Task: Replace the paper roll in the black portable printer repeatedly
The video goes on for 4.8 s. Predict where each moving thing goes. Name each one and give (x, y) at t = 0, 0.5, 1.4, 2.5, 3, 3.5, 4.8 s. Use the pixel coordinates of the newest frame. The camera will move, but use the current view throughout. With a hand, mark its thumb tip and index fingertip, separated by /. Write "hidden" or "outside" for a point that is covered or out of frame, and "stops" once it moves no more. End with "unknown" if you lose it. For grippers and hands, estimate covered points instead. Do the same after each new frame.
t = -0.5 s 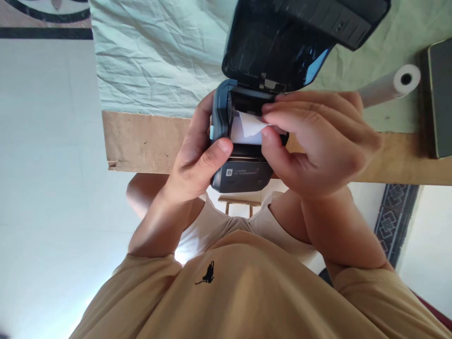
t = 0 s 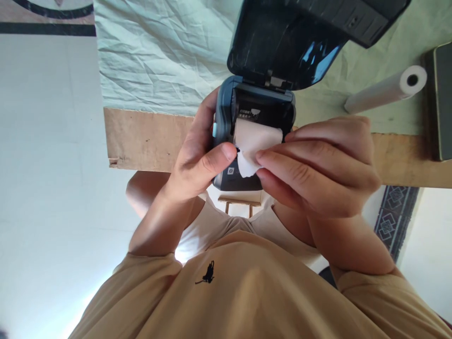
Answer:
thin paper roll with wide black core: (257, 138) hidden hidden hidden hidden (259, 136) (365, 115)
right hand: (258, 168)/(255, 167) (297, 148)/(300, 116) (277, 151)/(284, 87) (269, 161)/(284, 69) (265, 171)/(298, 68) (326, 124)/(340, 116) (313, 123)/(325, 131)

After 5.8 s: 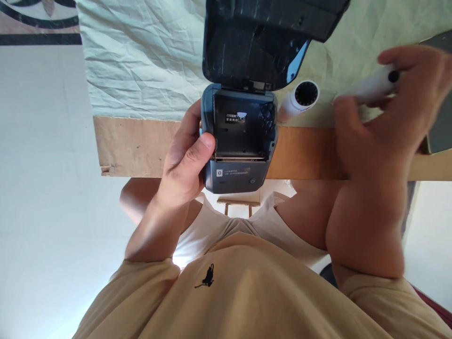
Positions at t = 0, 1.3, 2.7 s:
left hand: (185, 146)/(224, 103) (225, 143)/(237, 108) (231, 174)/(232, 119)

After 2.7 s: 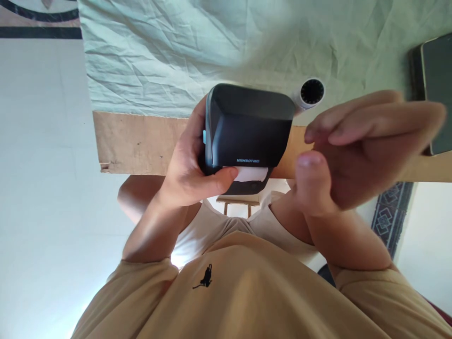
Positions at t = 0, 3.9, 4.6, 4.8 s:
black portable printer: (248, 136) (242, 136) stops
white paper roll with narrow core: hidden (398, 94) (377, 78) (377, 78)
left hand: (234, 172)/(237, 116) (208, 127)/(236, 105) (206, 129)/(225, 106) (217, 138)/(228, 106)
right hand: (246, 165)/(250, 121) (360, 107)/(354, 79) (298, 116)/(305, 75) (290, 117)/(289, 70)

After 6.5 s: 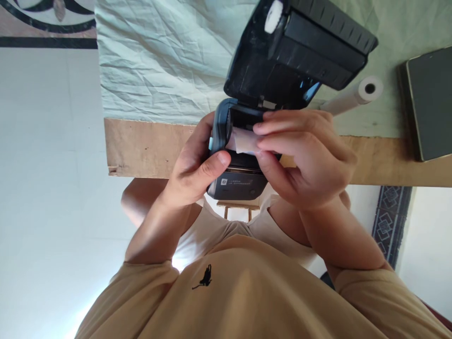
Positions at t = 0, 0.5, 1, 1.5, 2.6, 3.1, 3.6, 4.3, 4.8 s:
black portable printer: (242, 148) (244, 145) (245, 143) (247, 144) (240, 140) (238, 140) (244, 138) (247, 149) (245, 147)
thin paper roll with wide black core: (244, 140) (248, 151) (248, 151) hidden hidden hidden hidden (250, 151) (250, 144)
left hand: (226, 154)/(243, 117) (240, 179)/(226, 94) (238, 178)/(229, 97) (220, 159)/(229, 100) (186, 113)/(232, 113) (185, 117)/(210, 135) unknown
right hand: (257, 151)/(255, 155) (274, 175)/(271, 161) (335, 142)/(304, 153) (263, 152)/(263, 107) (263, 157)/(257, 99) (254, 169)/(256, 98) (259, 168)/(276, 109) (271, 133)/(266, 142) (261, 154)/(252, 143)

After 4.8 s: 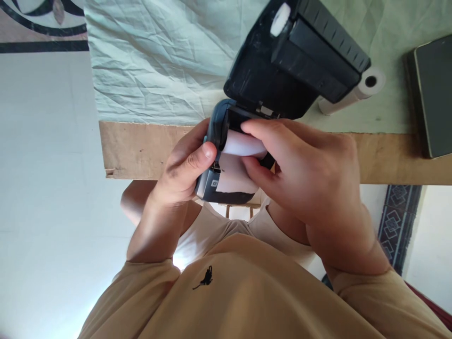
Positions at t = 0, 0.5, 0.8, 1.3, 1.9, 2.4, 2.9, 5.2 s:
thin paper roll with wide black core: (244, 145) (363, 120) (323, 140) (314, 103) (295, 103) stops
white paper roll with narrow core: (357, 90) (357, 90) (357, 90) (354, 89) (352, 88) (350, 104) (255, 157) hidden
left hand: (205, 133)/(233, 133) (191, 128)/(236, 124) (193, 129)/(236, 124) (196, 131)/(235, 119) (190, 133)/(234, 117) (190, 133)/(237, 118) (194, 134)/(232, 129) (202, 152)/(229, 127)
right hand: (254, 156)/(244, 144) (322, 131)/(331, 123) (283, 150)/(301, 146) (294, 125)/(317, 75) (337, 108)/(352, 60) (338, 120)/(352, 63) (252, 170)/(248, 157) (235, 170)/(249, 113)

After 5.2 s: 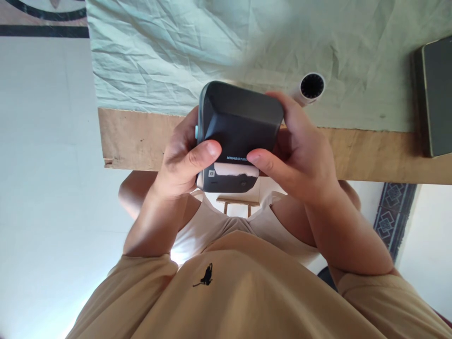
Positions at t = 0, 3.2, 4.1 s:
thin paper roll with wide black core: (308, 89) (308, 89) (298, 108)
left hand: (209, 137)/(236, 115) (199, 121)/(228, 95) (203, 120)/(226, 95)
right hand: (241, 159)/(256, 103) (325, 116)/(339, 71) (287, 118)/(283, 93)

